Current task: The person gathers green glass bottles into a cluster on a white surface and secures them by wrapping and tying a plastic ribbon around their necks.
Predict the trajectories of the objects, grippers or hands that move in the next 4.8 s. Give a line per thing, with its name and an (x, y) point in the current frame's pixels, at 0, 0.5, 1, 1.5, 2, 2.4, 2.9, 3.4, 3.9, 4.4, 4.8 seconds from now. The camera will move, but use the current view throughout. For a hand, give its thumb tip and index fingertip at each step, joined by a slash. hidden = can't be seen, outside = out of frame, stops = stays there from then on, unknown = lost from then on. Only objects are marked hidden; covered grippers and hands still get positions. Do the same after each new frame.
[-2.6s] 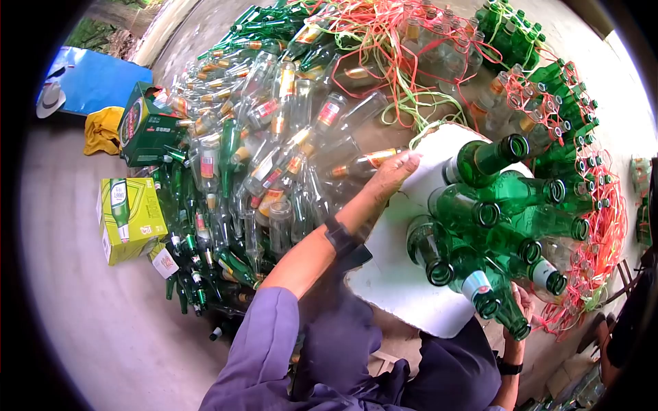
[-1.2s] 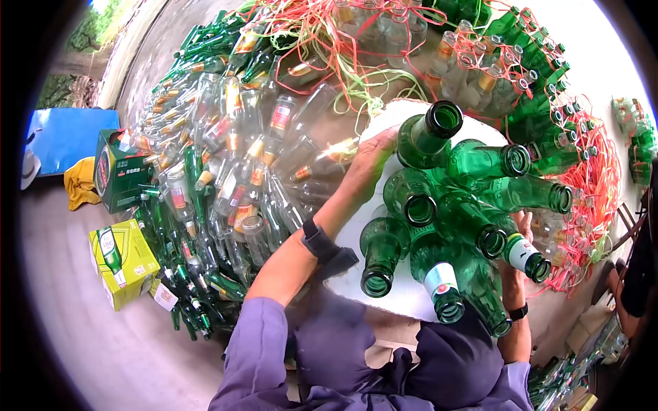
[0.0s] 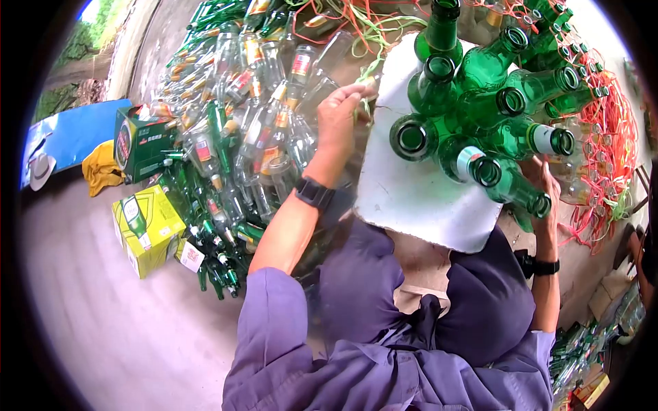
light green plastic ribbon: (372, 64) (289, 98) (254, 200) (354, 257) (365, 317) (335, 329) (346, 312) (323, 308) (337, 271) (329, 323) (485, 299)
left hand: (358, 90)/(364, 85) (217, 210)/(227, 191) (176, 379)/(183, 347) (297, 410)/(320, 384) outside (313, 410)/(309, 403) (251, 335)/(247, 329) (219, 342)/(222, 340) (230, 329)/(232, 324) outside outside
right hand: (532, 170)/(530, 158) (541, 254)/(534, 240) (445, 408)/(454, 380) (342, 396)/(349, 394) outside outside unknown

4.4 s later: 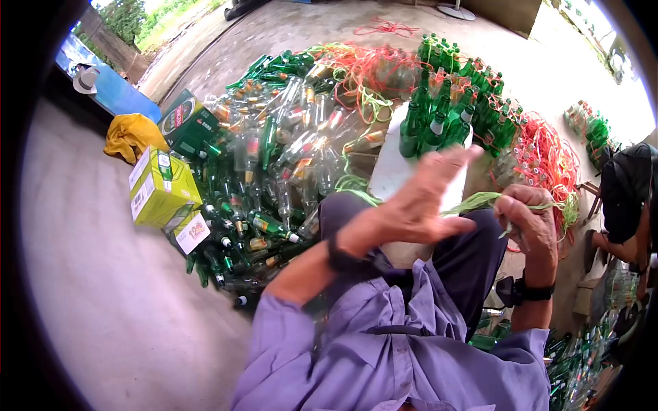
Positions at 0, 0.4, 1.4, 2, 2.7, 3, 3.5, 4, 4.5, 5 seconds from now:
light green plastic ribbon: (370, 197) (469, 190) (432, 65) (394, 99) (396, 150) (394, 157) (397, 154) (397, 167) (390, 159) (399, 168)
left hand: (473, 217)/(478, 152) (452, 195)/(448, 202) (366, 60)/(368, 69) (388, 104)/(388, 109) (397, 154)/(395, 162) (395, 165)/(391, 169) (393, 166)/(395, 171) (393, 178)/(392, 180) (383, 169)/(383, 169) (393, 185)/(393, 185)
right hand: (506, 194)/(499, 212) (537, 181)/(530, 186) (543, 106)/(536, 101) (490, 136)/(487, 139) (472, 181)/(473, 181) (468, 192)/(471, 191) (465, 173)/(469, 180) (454, 205)/(458, 204) (440, 227)/(439, 224) (408, 189)/(408, 197)

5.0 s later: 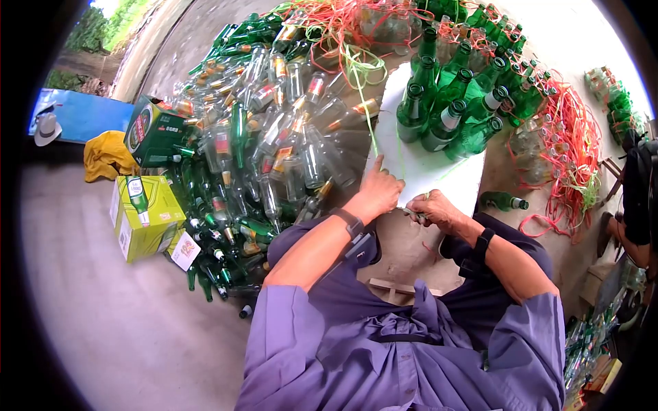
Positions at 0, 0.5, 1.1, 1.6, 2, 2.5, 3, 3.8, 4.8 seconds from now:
light green plastic ribbon: (399, 170) (406, 177) (412, 180) (411, 167) (361, 167) (301, 184) (269, 223) (285, 281) (286, 300)
left hand: (391, 190)/(392, 187) (410, 203)/(411, 207) (418, 193)/(417, 197) (416, 197)/(414, 201) (321, 157)/(321, 155) (232, 184)/(231, 186) (189, 237)/(196, 234) (200, 321)/(222, 315) (230, 335)/(233, 334)
right hand: (410, 206)/(410, 215) (406, 208)/(407, 211) (423, 194)/(420, 203) (418, 174)/(414, 182) (421, 173)/(420, 180) (424, 175)/(425, 181) (427, 175)/(427, 180) (430, 174)/(431, 180) (420, 182)/(423, 188)

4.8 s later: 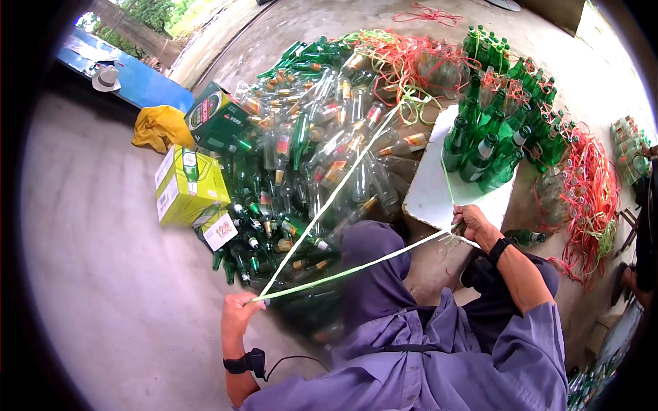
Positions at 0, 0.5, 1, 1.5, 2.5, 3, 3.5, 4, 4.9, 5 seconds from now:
light green plastic ribbon: (324, 279) (303, 263) (290, 275) (356, 275) (424, 259) (411, 261) (422, 249) (427, 239) (420, 234) (419, 234)
left hand: (260, 300)/(262, 300) (205, 252)/(212, 244) (201, 279)/(193, 278) (422, 187)/(424, 177) (458, 179)/(461, 184) (463, 181)/(468, 187) (454, 177)/(460, 181) (440, 162)/(445, 167) (433, 163)/(427, 166) (429, 162)/(422, 165)
right hand: (455, 204)/(457, 208) (458, 205)/(461, 211) (458, 203)/(461, 211) (458, 203)/(460, 213) (457, 214)/(462, 222) (438, 234)/(444, 228) (459, 195)/(458, 196) (449, 178)/(457, 185) (454, 170)/(445, 175) (452, 169)/(444, 175)

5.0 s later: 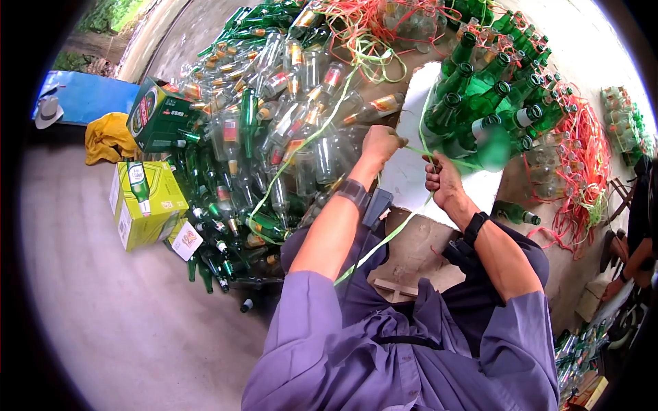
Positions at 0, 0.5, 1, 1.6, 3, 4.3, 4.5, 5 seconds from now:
light green plastic ribbon: (399, 228) (396, 226) (397, 225) (403, 222) (408, 217) (414, 209) (410, 214) (406, 222)
left hand: (405, 140)/(396, 143) (389, 127)/(386, 129) (410, 147)/(410, 153) (431, 152)/(432, 150) (421, 156)/(424, 141) (432, 151)/(436, 146) (428, 146)/(431, 145) (405, 131)/(402, 128)
right hand: (435, 148)/(425, 155) (428, 150)/(421, 155) (428, 154)/(425, 159) (427, 157)/(425, 161) (425, 155)/(427, 165) (418, 174)/(417, 169) (420, 164)/(417, 168) (422, 163)/(416, 166)

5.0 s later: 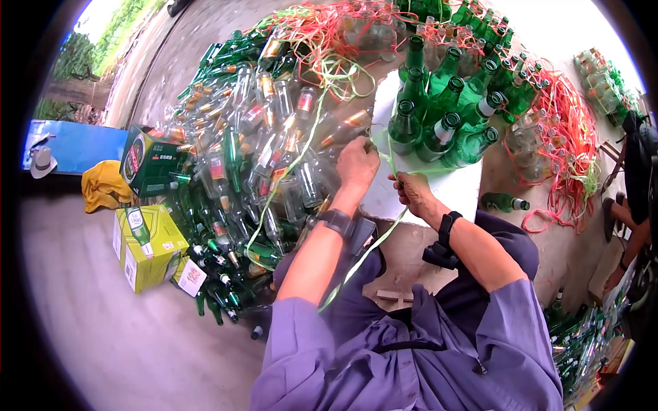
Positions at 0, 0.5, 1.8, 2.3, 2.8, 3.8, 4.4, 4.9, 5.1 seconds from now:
light green plastic ribbon: (389, 232) (395, 224) (389, 234) (396, 231) (405, 232) (395, 223) (384, 211) (381, 208) (387, 213)
left hand: (372, 145)/(370, 143) (401, 157)/(401, 153) (365, 145)/(374, 145) (361, 122)/(366, 119) (360, 125)/(361, 124) (377, 114)/(377, 113) (379, 105)/(376, 105) (375, 109)/(373, 111) (370, 109)/(371, 110)
right hand: (396, 172)/(391, 176) (395, 173)/(396, 178) (397, 169)/(393, 179) (412, 164)/(413, 179) (417, 170)/(420, 181) (398, 179)/(403, 181) (393, 161)/(404, 169) (399, 156)/(407, 166) (400, 157)/(410, 167)

